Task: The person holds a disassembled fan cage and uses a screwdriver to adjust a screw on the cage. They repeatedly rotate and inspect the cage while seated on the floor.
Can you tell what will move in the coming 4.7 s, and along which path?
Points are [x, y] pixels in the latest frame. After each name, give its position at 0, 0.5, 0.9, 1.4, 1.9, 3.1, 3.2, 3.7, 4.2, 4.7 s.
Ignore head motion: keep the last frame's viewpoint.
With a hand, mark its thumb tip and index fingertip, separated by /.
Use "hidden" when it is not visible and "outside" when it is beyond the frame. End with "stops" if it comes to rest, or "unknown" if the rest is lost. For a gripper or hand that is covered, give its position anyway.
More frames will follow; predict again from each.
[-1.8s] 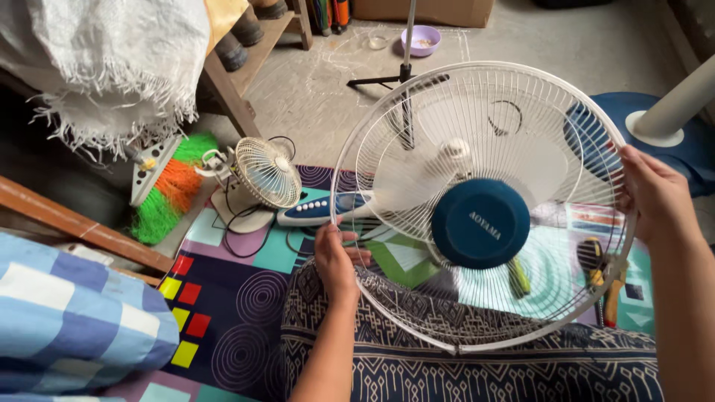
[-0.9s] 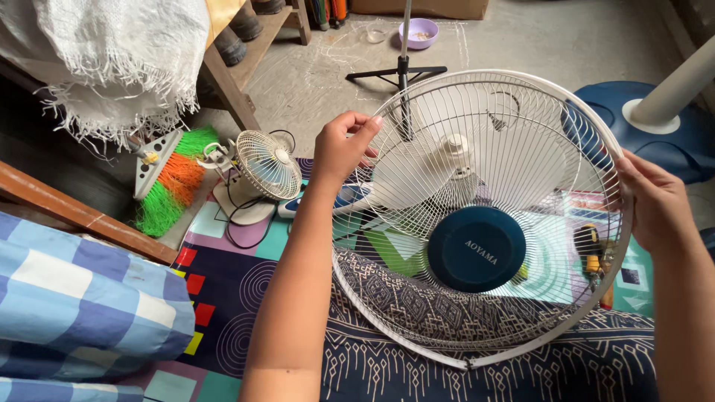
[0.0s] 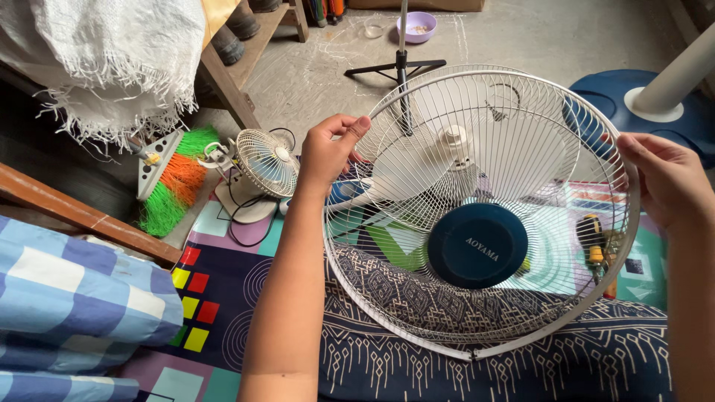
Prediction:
white wire front fan cage with blue center cap: [478, 237] [479, 239] [477, 238] [474, 241] [470, 242] [469, 228] [470, 227] [476, 198] [507, 160] [530, 128]
left hand: [367, 121]/[365, 129] [365, 123]/[367, 135] [365, 121]/[366, 131] [357, 129]/[361, 141] [342, 141]/[355, 145] [320, 217]/[334, 216] [322, 225]/[336, 225] [326, 199]/[332, 209] [338, 160]/[354, 157] [366, 166]/[381, 169]
right hand: [623, 137]/[611, 145] [630, 140]/[607, 147] [623, 141]/[609, 148] [624, 146]/[603, 152] [624, 170]/[592, 165] [619, 232]/[596, 218] [619, 233]/[597, 219] [625, 214]/[609, 206] [653, 198]/[647, 187] [688, 189]/[684, 177]

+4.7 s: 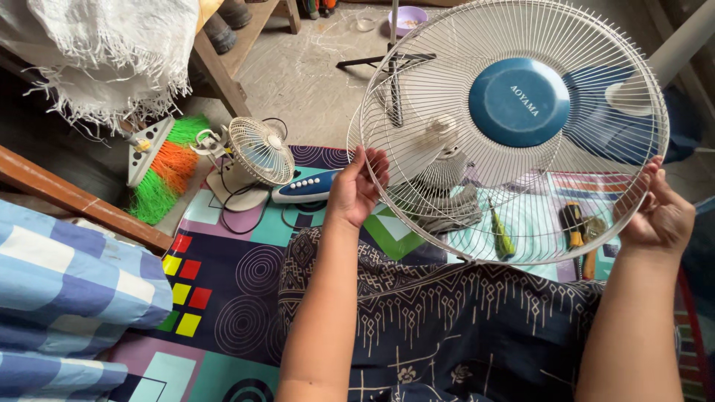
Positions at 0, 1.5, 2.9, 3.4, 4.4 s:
white wire front fan cage with blue center cap: [516, 112] [533, 83] [509, 69] [500, 61] [498, 69]
left hand: [359, 148]/[373, 152] [401, 160]/[383, 124] [384, 145]/[360, 109] [377, 143]/[354, 108] [380, 152]/[363, 123]
right hand: [661, 170]/[658, 159] [642, 180]/[640, 171] [635, 177]/[600, 171] [547, 206]/[567, 153] [550, 201]/[566, 146]

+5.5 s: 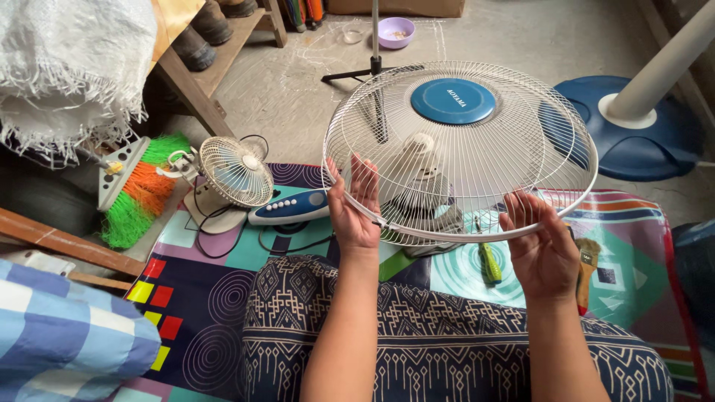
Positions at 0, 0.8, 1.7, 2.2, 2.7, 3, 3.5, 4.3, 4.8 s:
white wire front fan cage with blue center cap: [455, 117] [452, 112] [435, 119] stops
left hand: [338, 179]/[332, 157] [389, 216]/[379, 192] [367, 203]/[352, 185] [371, 203]/[355, 185] [375, 207]/[360, 187] [375, 205]/[360, 186] [366, 198]/[362, 177] [357, 197]/[364, 192] [353, 196]/[358, 190]
right hand: [553, 212]/[531, 196] [495, 215]/[479, 195] [508, 209]/[502, 202] [461, 220]/[455, 208] [465, 219]/[461, 208] [463, 219]/[460, 208] [469, 219]/[464, 207] [481, 214]/[480, 204] [481, 217]/[480, 206]

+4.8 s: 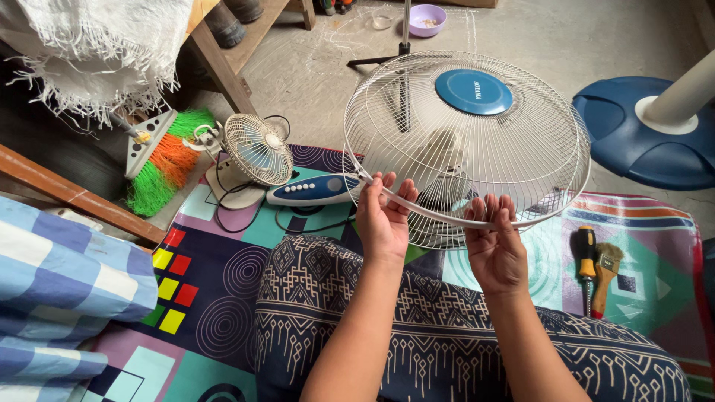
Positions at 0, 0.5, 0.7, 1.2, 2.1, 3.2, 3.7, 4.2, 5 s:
white wire front fan cage with blue center cap: [471, 108] [466, 114] [463, 115] [464, 108] [447, 131] [443, 129] stops
left hand: [375, 180]/[380, 176] [367, 186]/[375, 184] [364, 191]/[373, 192] [345, 202]/[350, 202] [331, 169]/[335, 167] [323, 170]/[334, 178] [319, 165]/[337, 173] [324, 176]/[331, 173] [324, 166]/[330, 172]
right hand: [504, 213]/[505, 201] [528, 202]/[528, 188] [524, 205]/[524, 190] [540, 208]/[539, 191] [540, 211]/[535, 197] [553, 219]/[542, 206] [538, 222]/[538, 200] [541, 220]/[545, 201] [522, 228]/[534, 205]

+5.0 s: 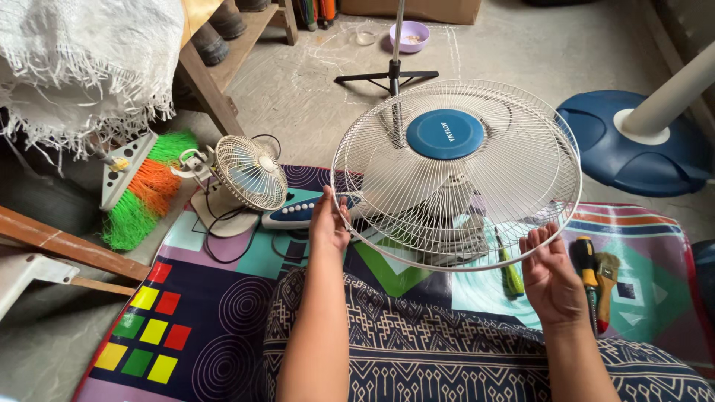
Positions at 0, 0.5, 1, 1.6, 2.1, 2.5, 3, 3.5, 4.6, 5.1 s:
left hand: [326, 188]/[332, 194] [328, 191]/[333, 191] [322, 188]/[330, 193] [326, 190]/[329, 195] [329, 190]/[334, 191] [329, 190]/[334, 191] [330, 188]/[335, 190] [330, 187]/[336, 187] [327, 177]/[333, 176] [326, 176]/[330, 175]
right hand: [542, 250]/[550, 226] [552, 240]/[550, 228] [542, 246]/[549, 220] [554, 235]/[555, 224] [561, 230]/[560, 215] [559, 235]/[569, 216] [554, 228]/[564, 211] [549, 221]/[557, 205] stops

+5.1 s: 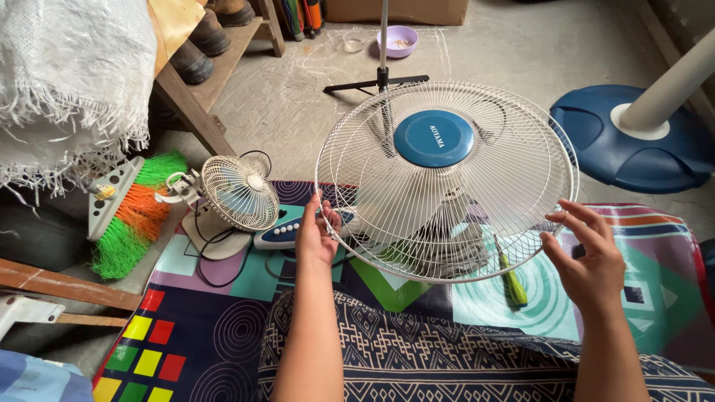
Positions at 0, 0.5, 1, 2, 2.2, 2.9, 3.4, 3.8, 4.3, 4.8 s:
left hand: [314, 197]/[320, 195] [318, 199]/[322, 197] [319, 203]/[324, 201] [319, 209]/[325, 206] [320, 209]/[325, 207] [318, 208]/[324, 206] [319, 206]/[324, 204] [324, 212]/[325, 199] [322, 214]/[328, 203] [316, 212]/[326, 203]
right hand: [541, 238]/[549, 219] [546, 238]/[555, 217] [557, 243]/[567, 220] [561, 245]/[570, 223] [562, 246]/[585, 220] [574, 239]/[574, 224] [577, 241]/[572, 220] [565, 241]/[570, 217] [573, 238]/[565, 229] [566, 239]/[560, 228]

